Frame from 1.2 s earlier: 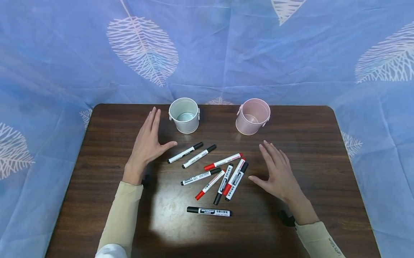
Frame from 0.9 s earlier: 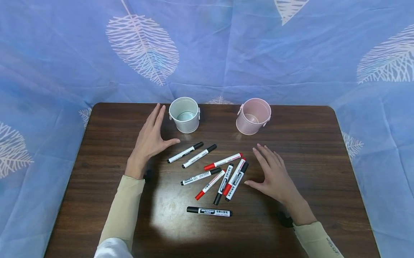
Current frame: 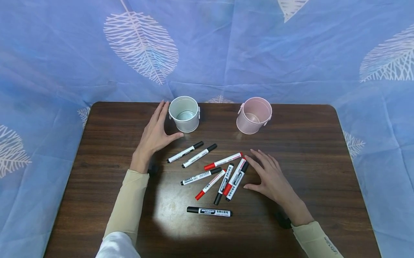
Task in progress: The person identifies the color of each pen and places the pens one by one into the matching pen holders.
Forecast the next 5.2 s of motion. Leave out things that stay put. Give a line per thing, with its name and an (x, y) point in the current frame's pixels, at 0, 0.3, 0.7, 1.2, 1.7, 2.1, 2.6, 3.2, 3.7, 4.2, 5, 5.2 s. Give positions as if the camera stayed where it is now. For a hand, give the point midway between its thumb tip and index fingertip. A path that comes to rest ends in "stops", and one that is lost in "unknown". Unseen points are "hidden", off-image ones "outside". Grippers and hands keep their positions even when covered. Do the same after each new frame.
black-capped white marker: (237, 181) (237, 181) (237, 181) (236, 189) (236, 189) (237, 182) (242, 160) (240, 145) (238, 138) (237, 120) (214, 106) (211, 105)
left hand: (181, 119) (181, 117) (181, 113) (183, 109) (184, 107) stops
right hand: (250, 173) (249, 176) (249, 178) (251, 181) (251, 182) (255, 181) (261, 161) (262, 145) (261, 137) (259, 120) (236, 106) (233, 104)

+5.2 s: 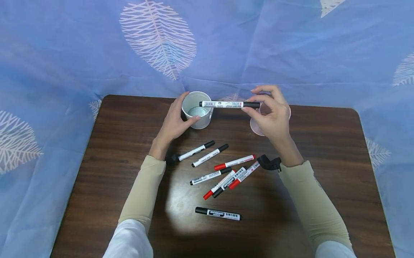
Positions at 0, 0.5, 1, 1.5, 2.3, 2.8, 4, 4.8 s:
black-capped white marker: (229, 105) (221, 104) (216, 105) (211, 106) (208, 107) (205, 105) (201, 109) (201, 109)
right hand: (251, 105) (241, 103) (234, 104) (228, 105) (224, 106) (218, 104) (216, 107) (220, 113)

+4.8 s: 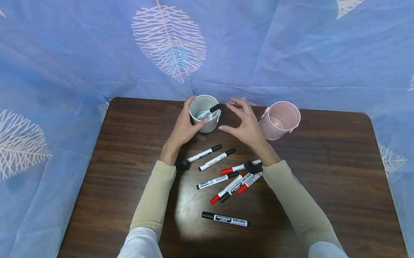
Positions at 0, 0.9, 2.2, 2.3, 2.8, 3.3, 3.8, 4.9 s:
right hand: (228, 117) (228, 130) (229, 137) (229, 138) (233, 141) (237, 144) (237, 146) (234, 154)

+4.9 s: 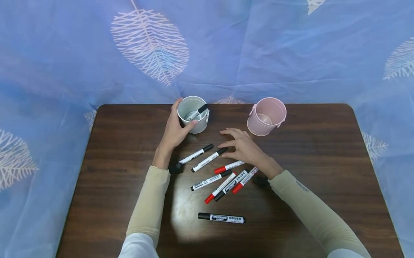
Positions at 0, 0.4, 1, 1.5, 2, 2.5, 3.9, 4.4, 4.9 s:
black-capped white marker: (210, 159) (210, 160) (211, 156) (211, 151) (211, 144) (211, 142) (209, 127) (205, 123) (201, 115)
right hand: (225, 153) (226, 154) (228, 151) (230, 146) (232, 140) (232, 136) (230, 122) (227, 118) (224, 110)

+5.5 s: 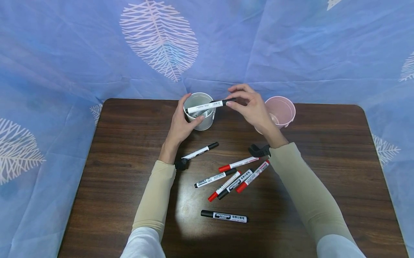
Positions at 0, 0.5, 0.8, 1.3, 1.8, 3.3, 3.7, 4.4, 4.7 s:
right hand: (232, 101) (231, 100) (229, 100) (229, 98) (227, 109) (234, 145) (236, 154) (237, 170) (237, 177)

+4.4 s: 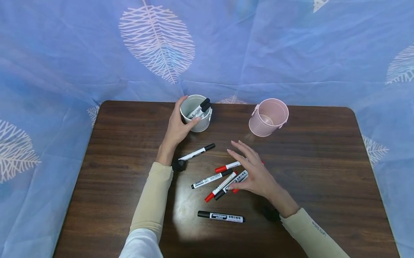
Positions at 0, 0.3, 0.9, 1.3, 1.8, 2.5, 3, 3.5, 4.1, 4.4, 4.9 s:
black-capped marker with bold label: (221, 216) (221, 216) (221, 216) (221, 216) (221, 216) (220, 207) (224, 175) (223, 164) (221, 153) (220, 146) (222, 132)
right hand: (233, 170) (233, 177) (221, 204) (218, 216) (218, 218) (218, 209) (225, 177) (224, 166) (223, 153) (224, 146) (226, 133)

